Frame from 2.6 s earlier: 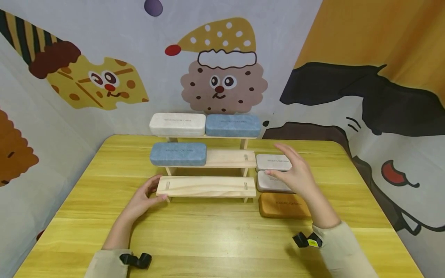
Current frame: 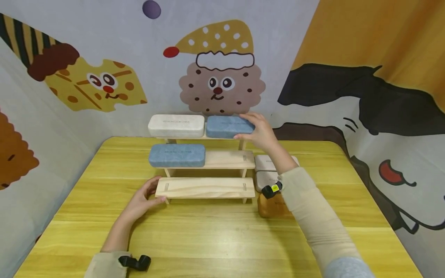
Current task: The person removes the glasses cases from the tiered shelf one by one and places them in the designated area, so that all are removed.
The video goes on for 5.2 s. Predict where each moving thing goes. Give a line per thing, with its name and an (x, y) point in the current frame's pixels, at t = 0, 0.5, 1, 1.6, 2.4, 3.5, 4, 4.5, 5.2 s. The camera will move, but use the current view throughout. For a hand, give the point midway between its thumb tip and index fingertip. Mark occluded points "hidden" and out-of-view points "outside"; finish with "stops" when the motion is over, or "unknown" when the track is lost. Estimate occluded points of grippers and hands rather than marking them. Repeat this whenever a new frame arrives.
blue glasses case: (233, 127) (240, 127) (252, 132) (271, 138) (293, 147) (316, 158) (324, 161) (324, 164) (322, 165)
right hand: (238, 126) (246, 128) (260, 132) (279, 139) (302, 149) (326, 158) (334, 161) (334, 164) (330, 166)

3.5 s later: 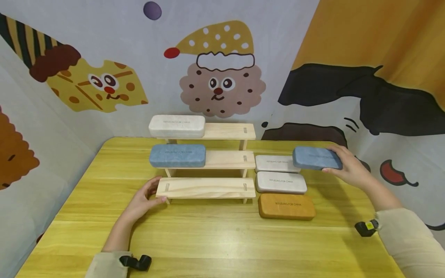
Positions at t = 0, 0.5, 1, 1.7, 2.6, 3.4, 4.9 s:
blue glasses case: (317, 158) (325, 162) (325, 164) stops
right hand: (327, 158) (335, 162) (335, 164) (331, 166) (328, 166) (324, 155) (235, 156)

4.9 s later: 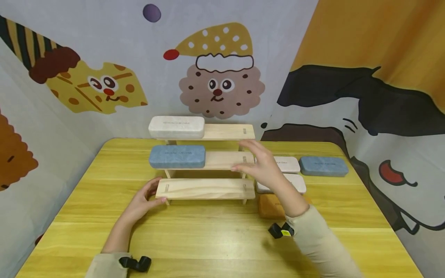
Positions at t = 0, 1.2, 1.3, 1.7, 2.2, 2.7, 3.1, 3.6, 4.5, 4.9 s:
blue glasses case: (177, 157) (177, 157) (177, 157) (177, 157) (177, 157) (179, 157) (181, 157) (187, 159) (215, 162) (235, 163)
right hand: (235, 156) (199, 156) (198, 156) (195, 155) (194, 154) (196, 153) (199, 154) (208, 157) (238, 161) (258, 163)

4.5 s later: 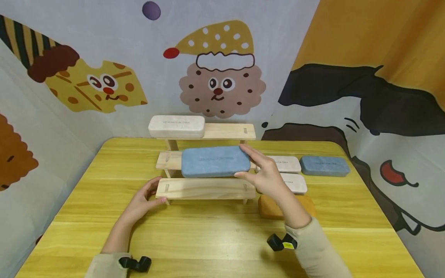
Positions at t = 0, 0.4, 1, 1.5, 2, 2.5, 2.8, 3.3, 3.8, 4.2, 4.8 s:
blue glasses case: (216, 161) (235, 163) (262, 167) (281, 173) (297, 180) (313, 182) (323, 181) (336, 182) (346, 182) (347, 183) (340, 185)
right hand: (239, 161) (259, 163) (286, 169) (304, 177) (322, 183) (335, 183) (344, 182) (358, 183) (366, 183) (368, 181) (359, 182)

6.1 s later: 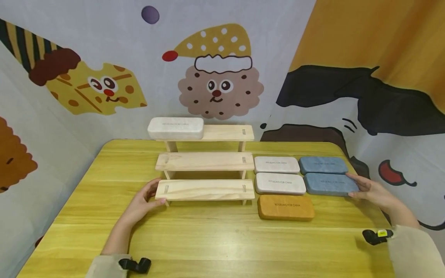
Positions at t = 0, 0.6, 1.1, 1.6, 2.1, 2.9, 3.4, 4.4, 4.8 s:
right hand: (350, 184) (341, 163) (312, 149) (280, 138) (247, 130) (210, 126) (201, 124) (193, 124) (194, 124)

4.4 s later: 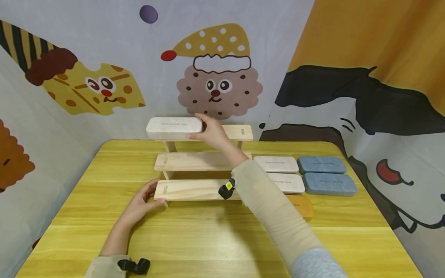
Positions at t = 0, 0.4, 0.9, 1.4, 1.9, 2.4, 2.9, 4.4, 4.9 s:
white glasses case: (175, 128) (176, 128) (178, 130) (183, 131) (194, 130) (217, 133) (243, 140) (309, 166) (318, 179)
right hand: (191, 124) (193, 124) (196, 126) (201, 126) (215, 126) (239, 129) (266, 137) (335, 166) (342, 178)

